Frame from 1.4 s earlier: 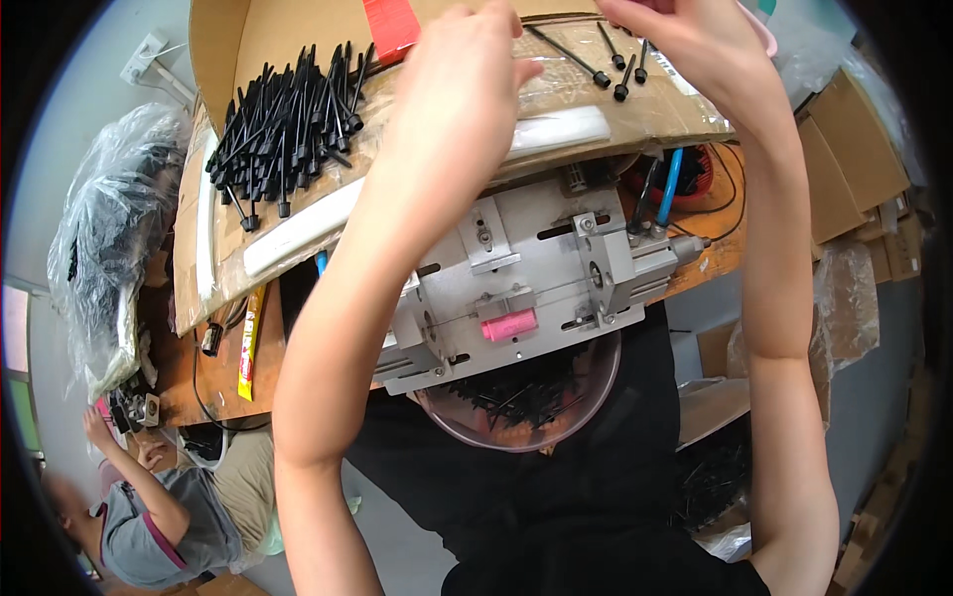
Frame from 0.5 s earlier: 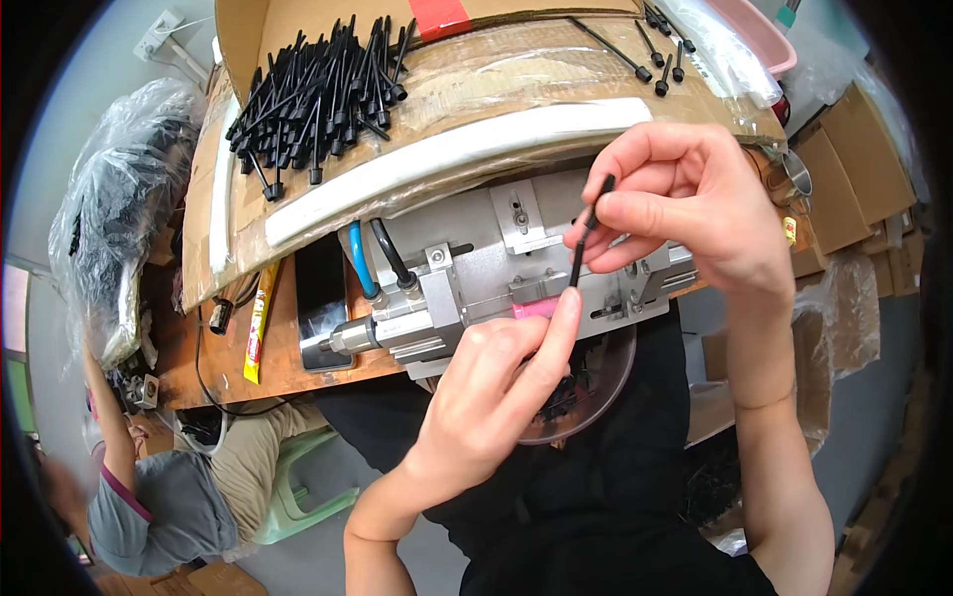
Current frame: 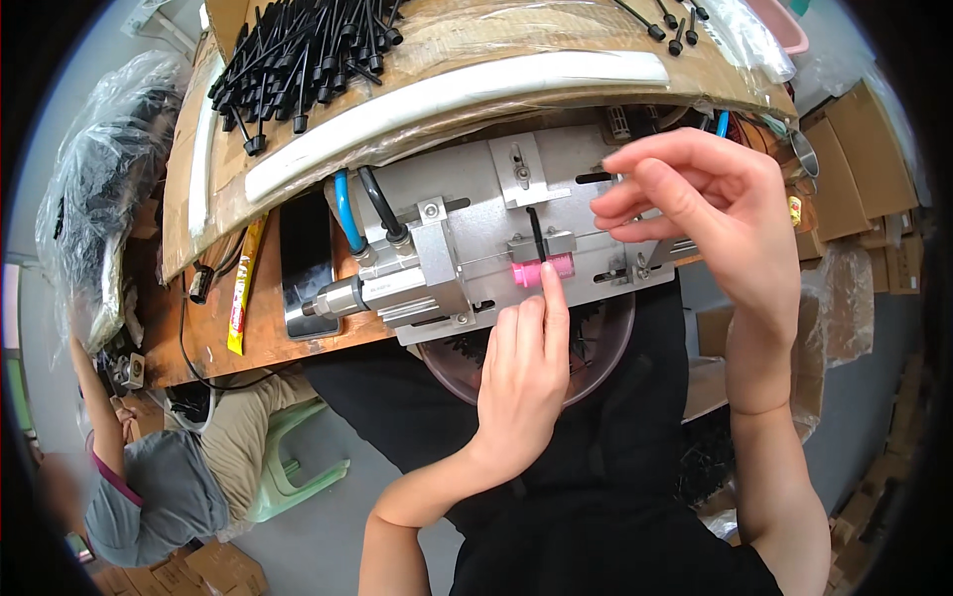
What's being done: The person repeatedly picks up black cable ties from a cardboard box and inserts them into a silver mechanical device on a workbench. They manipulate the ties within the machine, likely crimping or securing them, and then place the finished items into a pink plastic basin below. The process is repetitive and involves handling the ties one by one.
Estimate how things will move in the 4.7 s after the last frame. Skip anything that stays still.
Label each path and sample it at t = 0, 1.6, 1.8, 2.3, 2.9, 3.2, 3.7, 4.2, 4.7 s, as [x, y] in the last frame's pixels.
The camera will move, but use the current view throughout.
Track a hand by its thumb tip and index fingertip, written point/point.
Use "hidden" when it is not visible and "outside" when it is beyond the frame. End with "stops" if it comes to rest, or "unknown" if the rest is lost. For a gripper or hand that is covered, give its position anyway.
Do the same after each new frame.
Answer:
pile of black plastic wands: [302, 60] [302, 60] [302, 60] [302, 60] [401, 5] outside [449, 10] stops
black plastic wand: hidden hidden hidden hidden hidden hidden [403, 58] outside [541, 266]
black plastic wand: hidden hidden hidden hidden hidden hidden [556, 17] [638, 12] [756, 29]
left hand: [540, 340]/[546, 267] [539, 341]/[550, 263] [539, 335]/[545, 259] [243, 76]/[229, 42] outside outside [411, 74]/[417, 57] outside [539, 347]/[549, 278]
right hand: [642, 159]/[608, 157] [772, 190]/[734, 183] [766, 198]/[733, 188] [479, 22]/[505, 40] outside/[477, 16] outside [580, 10]/[574, 5] outside [788, 39]/[749, 16]

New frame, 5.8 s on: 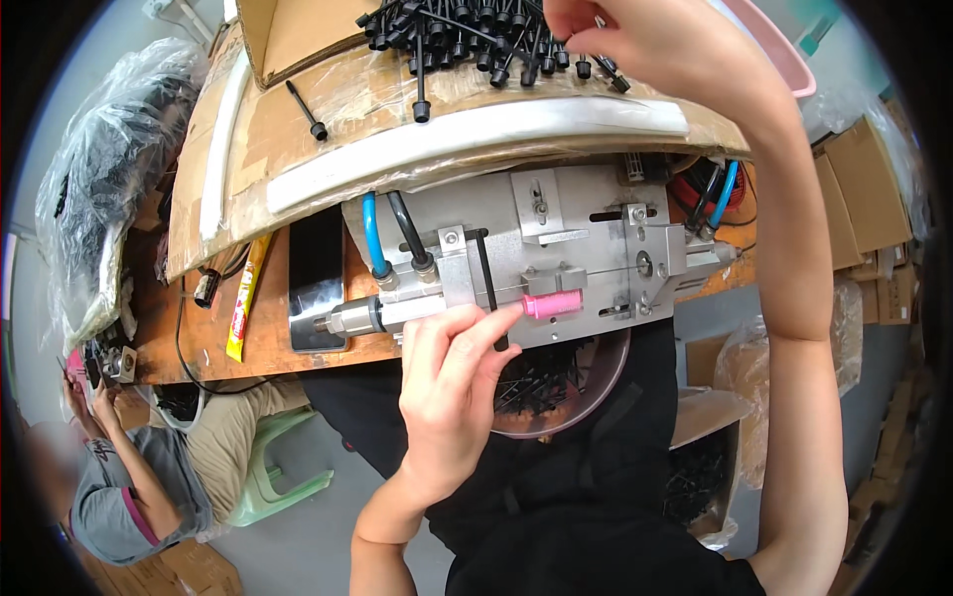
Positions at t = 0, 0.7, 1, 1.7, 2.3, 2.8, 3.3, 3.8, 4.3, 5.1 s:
black plastic wand: [487, 280] [592, 307] [611, 335] [550, 278] hidden hidden hidden hidden hidden hidden
small black brush tip: hidden [630, 238] [643, 275] [548, 252] hidden hidden hidden hidden hidden hidden
black plastic wand: [454, 27] [454, 27] [454, 27] [454, 27] [467, 30] [525, 276] [584, 295] [533, 282] [530, 296] [588, 306]
black plastic wand: hidden hidden hidden hidden [596, 51] [725, 86] [739, 97] hidden hidden [611, 96]
small black brush tip: hidden hidden hidden hidden hidden [546, 89] [546, 89] hidden hidden [625, 254]
left hand: [505, 349]/[511, 301] [549, 369]/[589, 326] [567, 403]/[606, 354] [540, 364]/[557, 294] [410, 18]/[428, 3] [527, 344]/[537, 278] [573, 355]/[588, 315] [530, 342]/[529, 317] [538, 362]/[519, 295] [554, 358]/[589, 321]
right hand: [567, 39]/[564, 35] [636, 236]/[611, 216] [646, 278]/[628, 262] [713, 249]/[685, 242] [618, 64]/[633, 57] [780, 117]/[737, 87] [727, 154]/[725, 127] [539, 78]/[538, 75] [616, 97]/[591, 76] [623, 202]/[610, 228]

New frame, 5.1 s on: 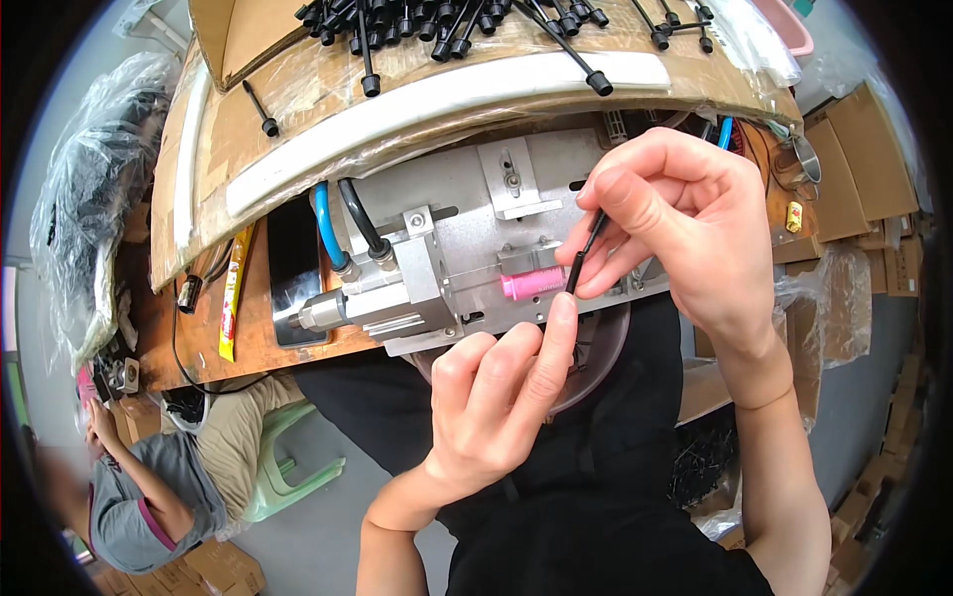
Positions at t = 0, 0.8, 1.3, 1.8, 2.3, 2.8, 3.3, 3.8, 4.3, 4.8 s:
black plastic wand: [572, 283] [592, 333] [533, 249] hidden hidden hidden hidden hidden hidden hidden
black plastic wand: [563, 46] [563, 46] [563, 46] [555, 25] hidden hidden hidden hidden hidden hidden
small black brush tip: [596, 226] [599, 305] [528, 222] hidden hidden hidden hidden hidden hidden hidden
black plastic wand: [365, 51] [365, 51] [365, 51] [365, 51] [313, 105] [323, 95] [332, 85] stops
black wand with brush tip: hidden hidden hidden hidden [549, 384] [569, 374] [589, 365] [633, 372] [632, 383] [630, 385]
left hand: [534, 343]/[566, 303] [570, 416]/[579, 357] [531, 337]/[538, 266] [388, 107]/[368, 61] [338, 150]/[336, 123] [337, 107]/[333, 85] [410, 298]/[401, 269] [595, 477]/[587, 458] [598, 493]/[592, 467] [601, 500]/[588, 465]
right hand: [588, 165]/[579, 197] [582, 270]/[584, 278] [678, 219]/[649, 212] [592, 84]/[575, 54] outside [575, 390]/[573, 384] [558, 409]/[547, 399] [595, 466]/[588, 430] [592, 474]/[586, 447] [592, 466]/[585, 456]

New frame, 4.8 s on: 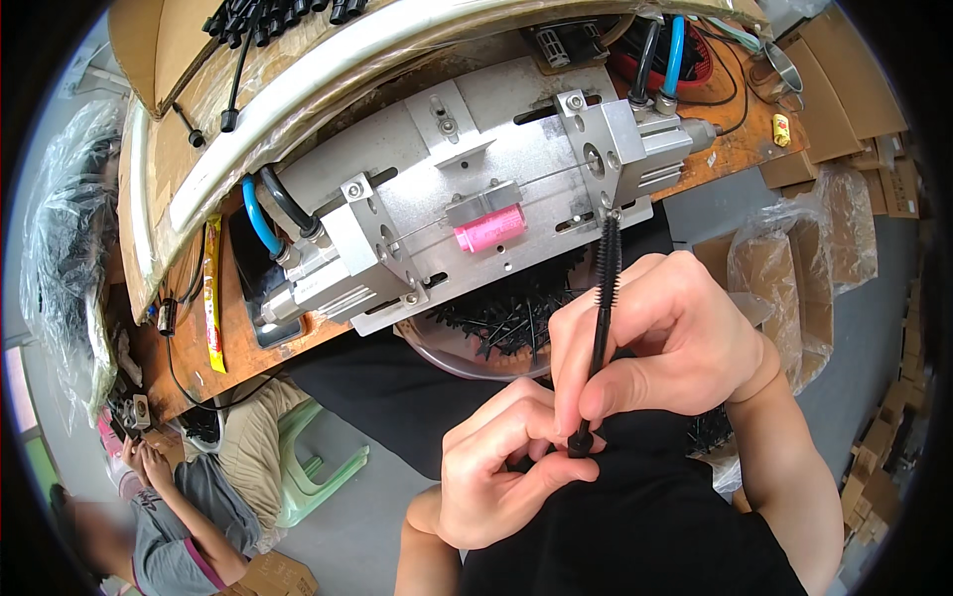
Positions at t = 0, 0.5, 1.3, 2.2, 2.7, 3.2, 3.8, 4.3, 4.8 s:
black plastic wand: [237, 79] [237, 79] [237, 79] [237, 79] [243, 60] [366, 118] [489, 196] hidden hidden
black wand with brush tip: [602, 331] [566, 379] hidden hidden hidden hidden hidden hidden hidden
black plastic wand: hidden hidden hidden hidden hidden outside [717, 18] [498, 220] hidden
left hand: [601, 465]/[582, 427] [419, 390]/[473, 396] [311, 401]/[350, 412] [544, 316]/[547, 280] [236, 140]/[232, 93] [404, 295]/[355, 211] [512, 298]/[498, 215] [493, 358]/[463, 274] [337, 7]/outside
right hand: [569, 435]/[566, 421] [565, 465]/[586, 460] [611, 436]/[606, 436] [667, 51]/[664, 30] outside outside [695, 156]/[698, 88] [529, 299]/[498, 230] outside

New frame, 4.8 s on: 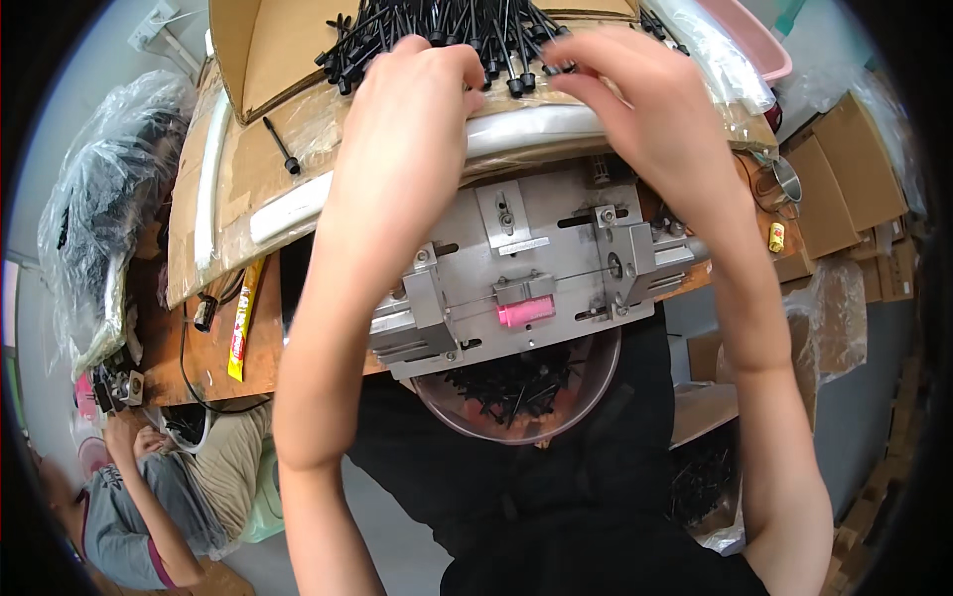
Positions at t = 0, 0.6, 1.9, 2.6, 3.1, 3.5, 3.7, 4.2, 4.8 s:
black plastic wand: hidden [445, 96] [446, 99] [427, 110] [526, 280] [522, 282] hidden hidden hidden
black plastic wand: hidden hidden hidden hidden hidden [611, 333] [535, 307] [528, 324] hidden
left hand: [447, 98]/[460, 75] [403, 132]/[423, 113] [511, 402]/[508, 328] [395, 153]/[414, 128] [533, 369]/[529, 306] [527, 373]/[524, 301] [516, 399]/[509, 326] [467, 200]/[497, 129] [481, 119]/[486, 101]
right hand: [573, 85]/[553, 58] outside [543, 371]/[536, 313] [515, 62]/[512, 64] [776, 17]/outside [600, 350]/[607, 309] [552, 370]/[544, 316] [598, 277]/[586, 230] [566, 74]/[552, 57]

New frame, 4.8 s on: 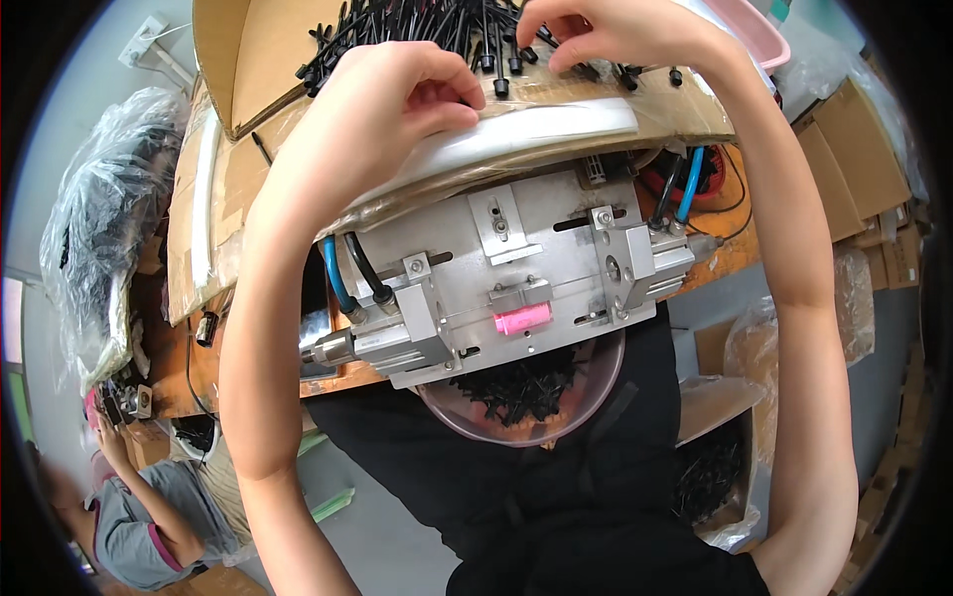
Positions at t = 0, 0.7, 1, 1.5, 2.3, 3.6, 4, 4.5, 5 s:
black plastic wand: hidden hidden hidden hidden hidden hidden hidden [516, 304] [613, 288]
left hand: [465, 120]/[469, 99] [520, 392]/[525, 321] [524, 377]/[526, 304] [415, 83]/[426, 39] [323, 210]/[300, 134] [429, 89]/[429, 65] [389, 84]/[392, 54] [533, 385]/[519, 318] [572, 342]/[588, 275]
right hand: [554, 65]/[539, 48] outside outside [534, 377]/[529, 323] [607, 36]/[617, 33] [541, 379]/[534, 325] [538, 374]/[527, 317] [576, 377]/[579, 317] [605, 288]/[607, 280]

